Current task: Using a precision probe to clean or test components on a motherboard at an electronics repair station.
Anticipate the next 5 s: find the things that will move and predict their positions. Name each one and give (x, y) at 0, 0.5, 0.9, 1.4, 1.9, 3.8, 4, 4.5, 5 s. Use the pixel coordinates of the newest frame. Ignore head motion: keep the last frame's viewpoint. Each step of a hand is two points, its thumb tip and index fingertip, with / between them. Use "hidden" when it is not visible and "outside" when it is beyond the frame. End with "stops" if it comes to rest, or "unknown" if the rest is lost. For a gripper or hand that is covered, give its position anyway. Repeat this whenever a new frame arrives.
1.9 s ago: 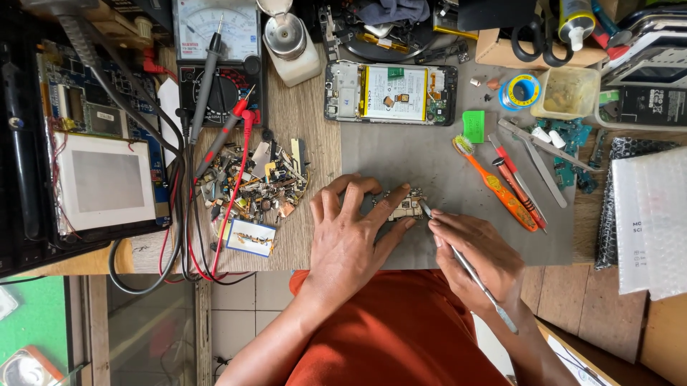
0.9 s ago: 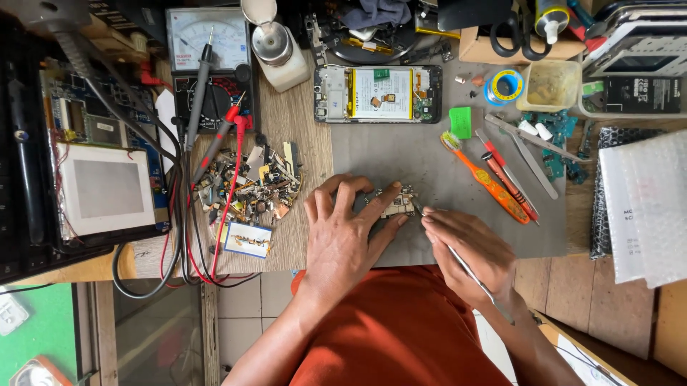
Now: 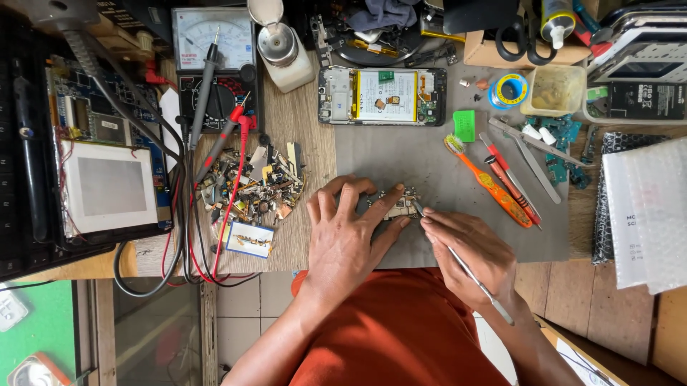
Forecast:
slim metal probe tool: (463, 264) (465, 263) (498, 248) (477, 246) (499, 247) (478, 257) (484, 255) (462, 264) (453, 264)
small phone motherboard: (395, 203) (395, 203) (394, 205) (395, 205) (394, 205) (389, 207) (383, 203) stops
left hand: (407, 221)/(400, 193) (406, 221)/(399, 193) (406, 222)/(395, 185) (405, 223)/(394, 188) (403, 220)/(394, 187) (407, 223)/(385, 189) (396, 223)/(383, 184) (399, 218)/(384, 193) (399, 217)/(383, 195)
right hand: (433, 230)/(423, 227) (434, 228)/(425, 223) (455, 221)/(454, 211) (434, 227)/(442, 215) (452, 222)/(461, 209) (465, 239)/(450, 221) (444, 231)/(445, 226) (424, 242)/(426, 234) (418, 244)/(419, 237)

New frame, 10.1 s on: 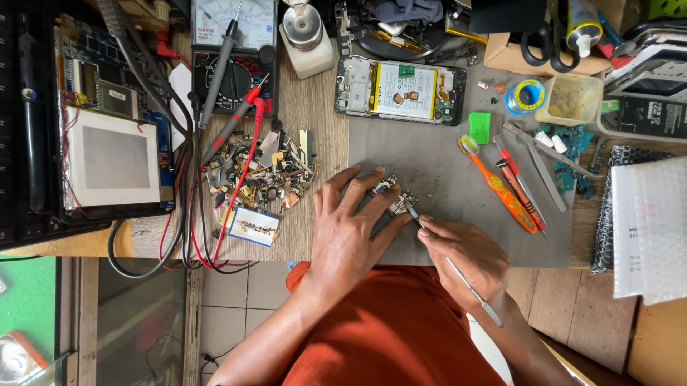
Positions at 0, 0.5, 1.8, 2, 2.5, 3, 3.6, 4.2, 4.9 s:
slim metal probe tool: (453, 265) (453, 267) (517, 251) (483, 259) (462, 267) (457, 272) (448, 265) (451, 266) (461, 263)
right hand: (419, 238)/(418, 234) (416, 237)/(420, 234) (471, 230)/(475, 220) (451, 241)/(454, 237) (426, 241)/(428, 236) (420, 243)/(421, 237) (416, 235)/(419, 232) (417, 236)/(420, 232) (423, 239)/(428, 232)

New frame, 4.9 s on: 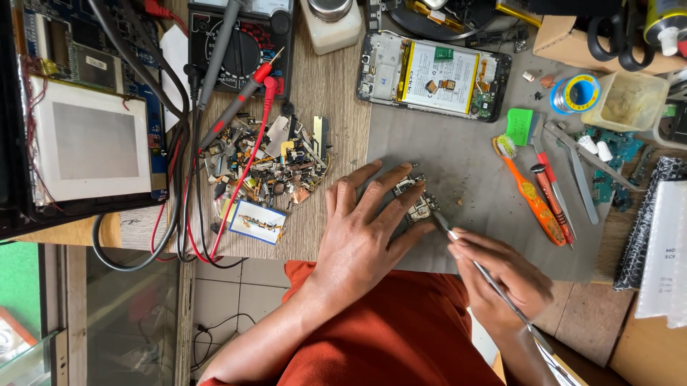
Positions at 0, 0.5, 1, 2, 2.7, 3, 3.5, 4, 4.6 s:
slim metal probe tool: (489, 280) (486, 285) (479, 291) (464, 291) (466, 288) (463, 284) (465, 288) stops
right hand: (446, 249)/(455, 243) (451, 247)/(459, 246) (448, 247)/(453, 248) (441, 242)/(443, 244) (441, 240)/(444, 244) (437, 237)/(443, 242) (439, 239)/(443, 244) (438, 242)/(444, 245) (435, 243)/(442, 245)

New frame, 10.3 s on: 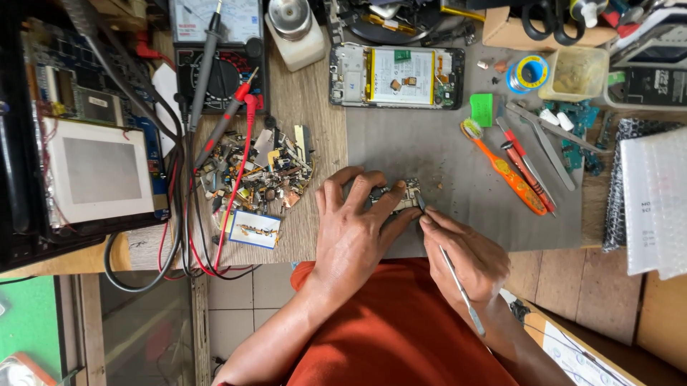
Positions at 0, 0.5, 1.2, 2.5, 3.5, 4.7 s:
slim metal probe tool: (451, 267) (451, 269) (457, 269) (469, 263) (458, 268) (459, 266)

